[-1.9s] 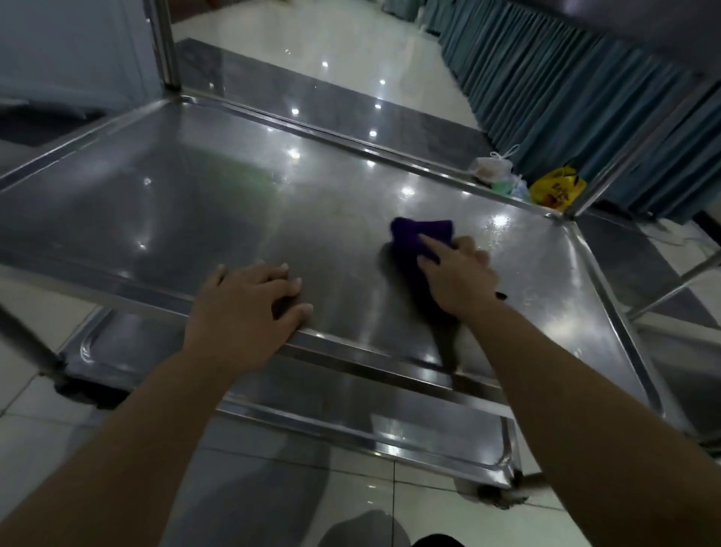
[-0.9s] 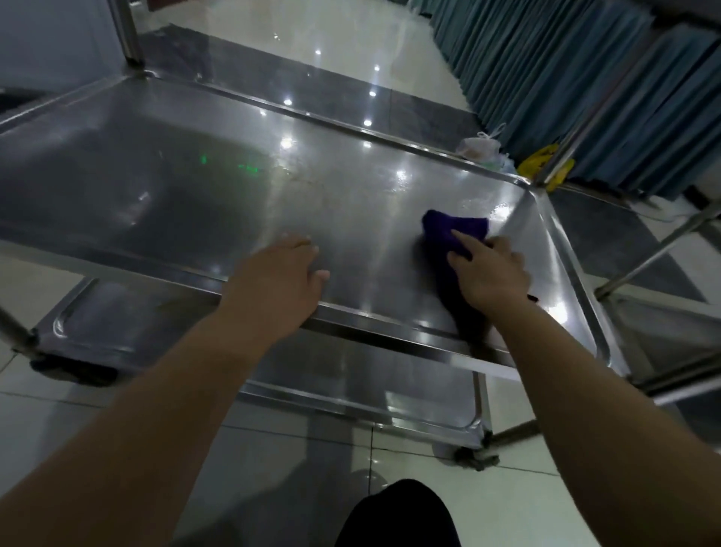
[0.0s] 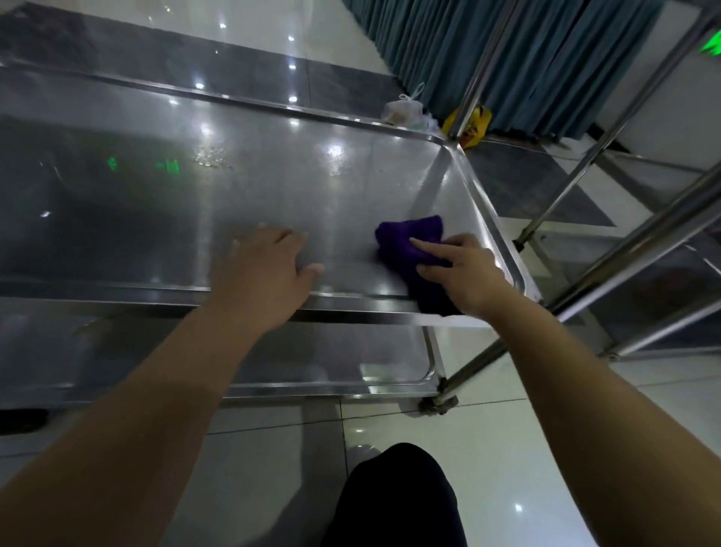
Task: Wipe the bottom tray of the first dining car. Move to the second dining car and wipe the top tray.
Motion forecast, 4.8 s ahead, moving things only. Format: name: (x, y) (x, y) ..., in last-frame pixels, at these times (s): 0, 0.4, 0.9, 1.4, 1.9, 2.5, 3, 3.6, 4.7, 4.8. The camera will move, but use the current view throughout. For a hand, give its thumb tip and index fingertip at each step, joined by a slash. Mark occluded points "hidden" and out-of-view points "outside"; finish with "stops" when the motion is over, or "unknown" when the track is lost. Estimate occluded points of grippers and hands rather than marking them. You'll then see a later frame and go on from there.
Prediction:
purple cleaning cloth: (412, 252) (461, 254) (477, 206) (448, 191) (441, 240) (359, 257) (202, 329) hidden hidden hidden
left hand: (315, 262)/(301, 235) (329, 266)/(316, 247) (328, 264)/(317, 245) (329, 263)/(318, 245) (327, 263)/(318, 244) (243, 273)/(249, 265) outside unknown
right hand: (420, 262)/(413, 236) (467, 267)/(466, 238) (464, 223)/(478, 199) (433, 207)/(441, 188) (435, 261)/(444, 233) (332, 286)/(367, 251) (205, 354)/(210, 298) unknown

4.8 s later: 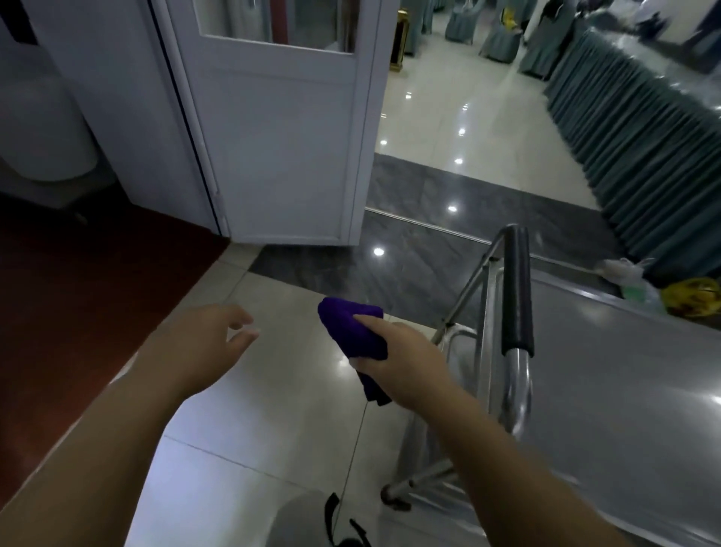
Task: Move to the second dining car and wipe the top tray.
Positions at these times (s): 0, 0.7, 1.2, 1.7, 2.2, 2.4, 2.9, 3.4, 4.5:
purple cleaning cloth: (355, 334) (396, 187) (473, 162) (543, 177) (603, 235) (637, 255) (687, 298) (701, 348) outside
left hand: (257, 326)/(252, 314) (334, 158)/(330, 162) (438, 141)/(436, 144) (522, 139)/(519, 143) (610, 189)/(610, 194) (659, 211)/(657, 218) outside outside outside
right hand: (350, 354)/(355, 309) (383, 195)/(404, 177) (462, 163)/(485, 156) (533, 173)/(560, 177) (591, 228)/(618, 243) (627, 246)/(652, 264) (681, 288)/(700, 309) (700, 341)/(711, 361) outside

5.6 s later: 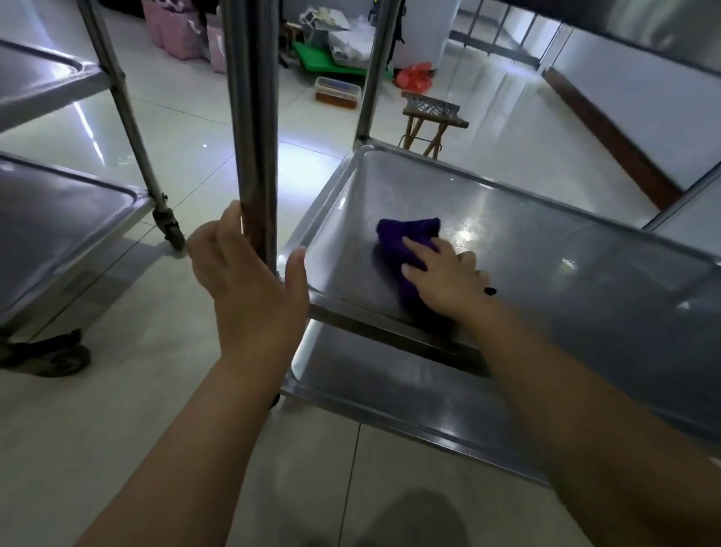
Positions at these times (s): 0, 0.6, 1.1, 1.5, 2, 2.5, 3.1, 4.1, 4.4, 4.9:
purple cleaning cloth: (407, 248) (415, 243) (423, 274) (499, 291) (541, 316) (578, 323) (521, 270) (709, 364) (687, 377) (698, 353)
left hand: (300, 254)/(243, 205) (366, 281)/(361, 290) (369, 285)/(360, 294) (417, 298)/(411, 314) (431, 312)/(427, 325) (486, 313)/(470, 311) (518, 317)/(490, 323) (515, 332)/(492, 328) (629, 358)/(601, 337) (650, 371)/(614, 362)
right hand: (403, 261)/(404, 233) (415, 255)/(414, 229) (435, 293)/(424, 263) (497, 305)/(495, 279) (535, 331)/(538, 302) (577, 340)/(576, 312) (536, 283)/(526, 259) (713, 380)/(715, 352) (702, 399)/(690, 363) (717, 371)/(707, 340)

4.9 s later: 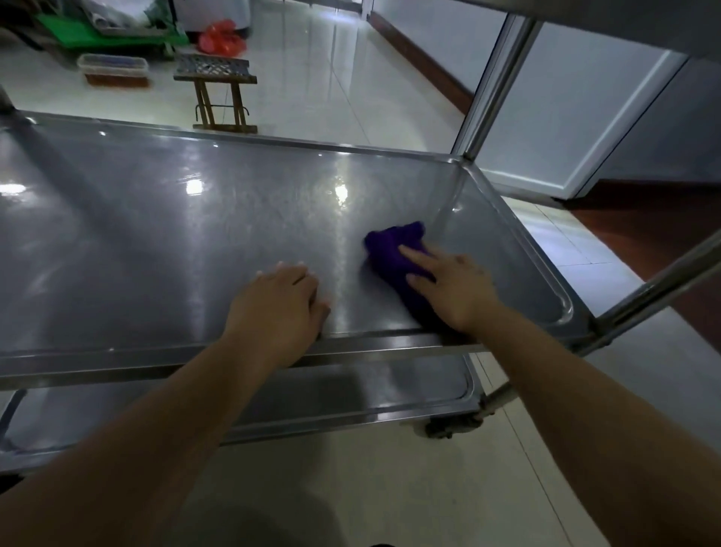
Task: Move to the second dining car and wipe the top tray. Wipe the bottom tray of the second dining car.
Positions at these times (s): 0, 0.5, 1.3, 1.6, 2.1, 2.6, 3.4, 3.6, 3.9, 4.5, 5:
purple cleaning cloth: (398, 256) (447, 213) (516, 230) (487, 263) (539, 281) (501, 290) (222, 461) (184, 477) (133, 456) (6, 438) (44, 387)
left hand: (326, 295)/(312, 296) (330, 291)/(316, 292) (422, 311)/(404, 309) (417, 310)/(400, 310) (415, 308)/(403, 307) (350, 331)/(332, 328) (66, 457)/(67, 443) outside outside outside outside
right hand: (411, 269)/(405, 241) (447, 227)/(451, 207) (517, 246)/(522, 223) (503, 282)/(498, 254) (542, 303)/(553, 280) (492, 310)/(508, 288) (230, 506)/(228, 450) (185, 501)/(190, 452) (131, 474)/(141, 437) (10, 461)/(1, 427) (42, 404)/(44, 373)

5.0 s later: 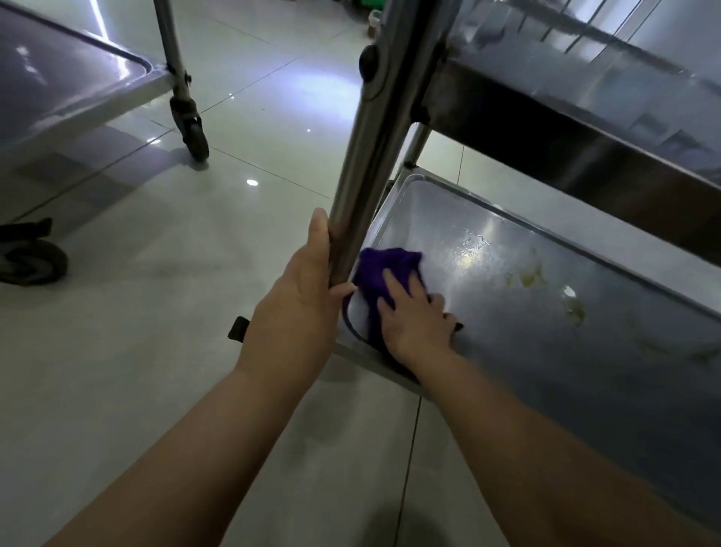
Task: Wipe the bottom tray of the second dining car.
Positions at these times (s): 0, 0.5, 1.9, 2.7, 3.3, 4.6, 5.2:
purple cleaning cloth: (385, 280) (385, 262) (530, 322) (553, 316) (614, 391) (567, 350) (548, 332)
left hand: (352, 283)/(322, 201) (354, 280)/(320, 198) (412, 361)/(405, 355) (414, 366)/(399, 357) (504, 409)/(494, 388) (545, 418)/(528, 390) (549, 418)/(529, 391)
right hand: (381, 296)/(387, 266) (378, 279)/(384, 248) (519, 339)/(527, 315) (548, 336)/(549, 313) (601, 409)/(611, 382) (572, 373)/(567, 340) (560, 355)/(550, 323)

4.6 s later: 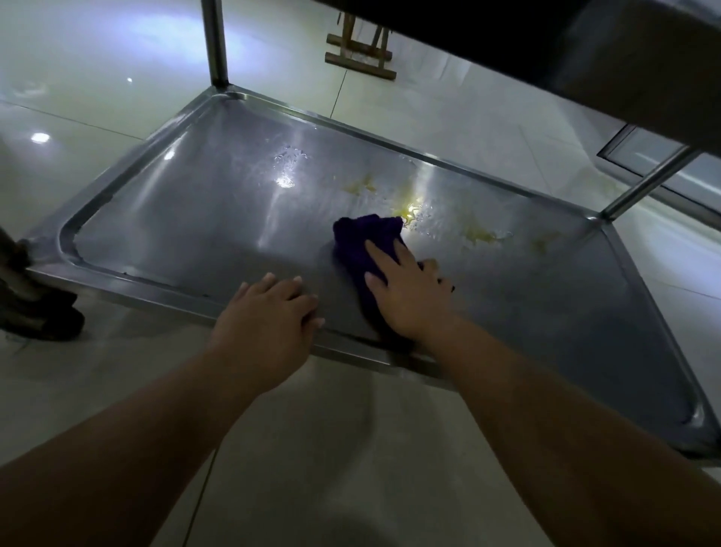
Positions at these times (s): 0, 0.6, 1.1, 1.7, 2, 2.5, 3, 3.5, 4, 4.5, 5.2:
purple cleaning cloth: (367, 247) (351, 233) (440, 292) (486, 279) (482, 265) (497, 331) (513, 348) (582, 350) (625, 323) (638, 299) (586, 346)
left hand: (321, 316)/(320, 295) (322, 315)/(318, 295) (415, 353)/(383, 300) (423, 350)/(396, 339) (416, 348)/(389, 339) (449, 370)/(432, 364) (443, 366)/(434, 356) (512, 358)/(497, 337) (511, 366)/(492, 340) (516, 368)/(497, 345) (529, 393)/(500, 337)
right hand: (371, 269)/(371, 237) (365, 254)/(355, 223) (457, 317)/(448, 283) (503, 302)/(496, 271) (483, 291)/(482, 261) (512, 362)/(504, 326) (535, 381)/(525, 343) (604, 382)/(599, 347) (631, 347)/(636, 319) (618, 325)/(622, 305) (593, 379)/(596, 344)

